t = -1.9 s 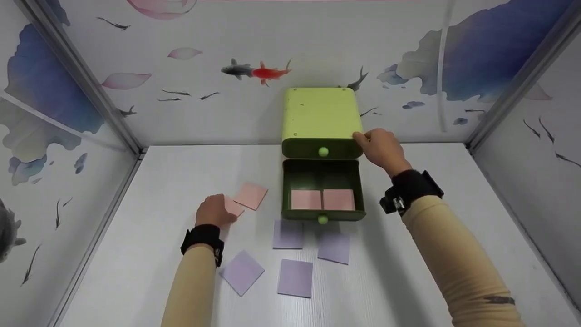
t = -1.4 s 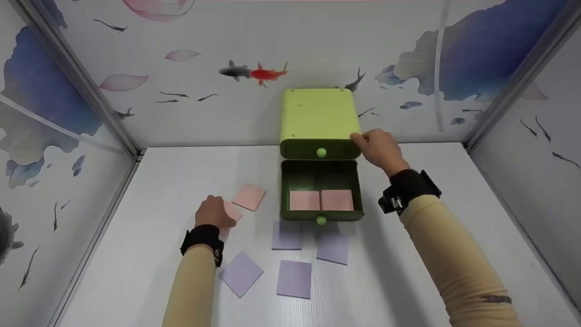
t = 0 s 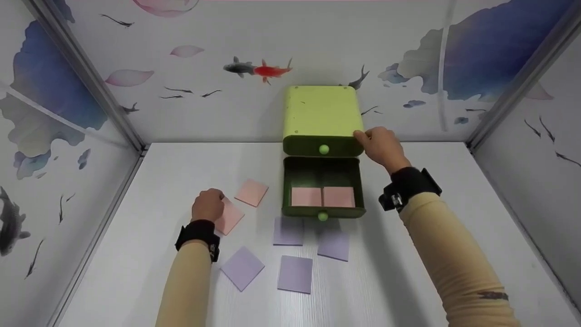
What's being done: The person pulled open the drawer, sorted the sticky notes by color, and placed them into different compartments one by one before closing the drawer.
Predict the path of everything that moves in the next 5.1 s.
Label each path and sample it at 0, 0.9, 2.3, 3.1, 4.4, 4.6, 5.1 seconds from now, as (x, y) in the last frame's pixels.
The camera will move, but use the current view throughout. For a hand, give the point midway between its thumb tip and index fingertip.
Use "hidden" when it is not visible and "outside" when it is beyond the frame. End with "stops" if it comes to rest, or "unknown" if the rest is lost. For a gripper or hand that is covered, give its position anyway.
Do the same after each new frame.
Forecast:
pink sticky note pad: (227, 216) (229, 197) (293, 179) (309, 186) (311, 197) (311, 196) (306, 196)
left hand: (227, 199) (237, 181) (300, 163) (316, 172) (319, 188) stops

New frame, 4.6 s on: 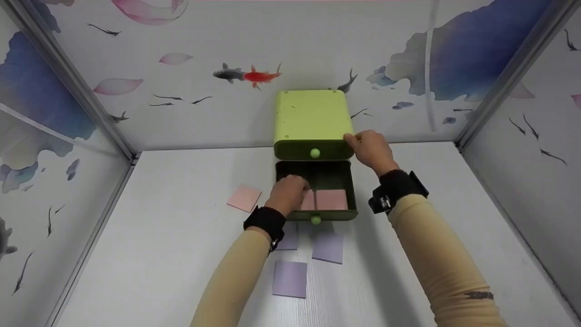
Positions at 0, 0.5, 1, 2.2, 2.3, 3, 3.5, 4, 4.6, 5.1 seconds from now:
pink sticky note pad: (244, 198) (244, 198) (244, 198) (244, 198) (244, 198) (247, 201) (244, 203) (244, 205) (244, 207) (244, 210)
left hand: (311, 192) (308, 189) (291, 180) (255, 191) (257, 192) (253, 204) (250, 206) (247, 206) (248, 207) (247, 201)

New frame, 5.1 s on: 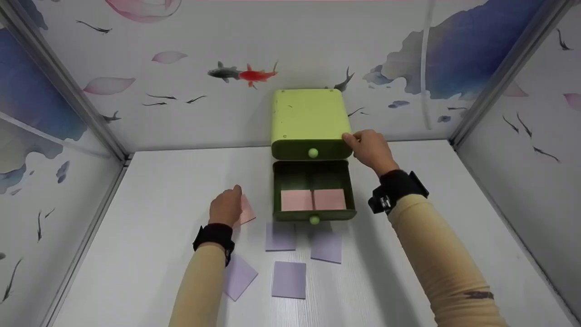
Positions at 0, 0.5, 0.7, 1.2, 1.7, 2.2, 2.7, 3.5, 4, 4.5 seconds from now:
pink sticky note pad: (243, 212) (241, 212) (240, 210) (242, 201) (248, 189) (261, 182) (286, 181) (298, 194) (300, 198) (300, 199)
left hand: (244, 202) (247, 197) (247, 195) (249, 186) (254, 176) (265, 169) (290, 170) (307, 183) (306, 188) (305, 188)

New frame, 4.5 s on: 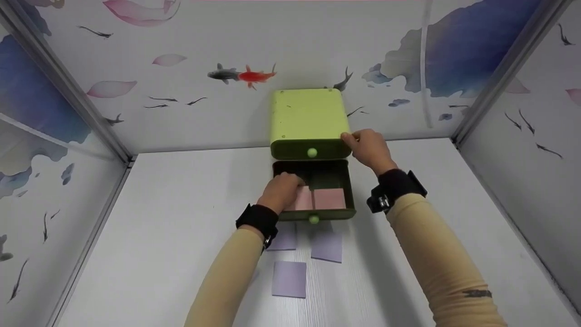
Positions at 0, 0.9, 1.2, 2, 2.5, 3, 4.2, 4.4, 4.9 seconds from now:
green drawer with round knob: (312, 191) (312, 191) (312, 191) (312, 191) (312, 191) (312, 191) (314, 185) (313, 183) (313, 176)
left hand: (305, 188) (302, 184) (297, 185) (272, 223) (300, 238) (312, 229) (320, 214) (320, 209) (318, 196)

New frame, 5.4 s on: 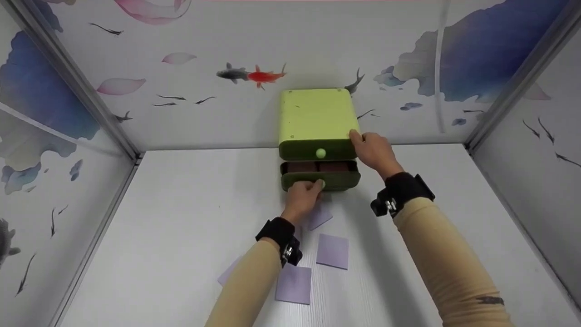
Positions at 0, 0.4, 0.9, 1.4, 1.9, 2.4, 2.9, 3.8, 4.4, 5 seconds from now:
left hand: (325, 191) (324, 184) (324, 182) (323, 180) (316, 177) (296, 178) (298, 176) (305, 186) (319, 192) (321, 191)
right hand: (359, 143) (357, 142) (356, 133) (356, 133) (357, 133) (362, 140) (366, 172) (355, 179) (355, 180) (351, 181)

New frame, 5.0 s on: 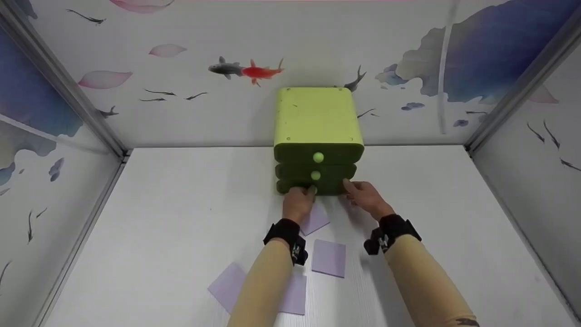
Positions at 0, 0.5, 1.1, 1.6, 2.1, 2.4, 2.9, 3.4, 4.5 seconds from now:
green drawer with round knob: (314, 188) (314, 190) (313, 196) (313, 202) (313, 207) stops
left hand: (318, 195) (318, 201) (317, 211) (317, 221) (318, 230) (319, 234) (320, 236) (317, 235) (273, 222)
right hand: (349, 184) (348, 181) (349, 181) (349, 182) (349, 183) (350, 181) (348, 185) (352, 189) (368, 236)

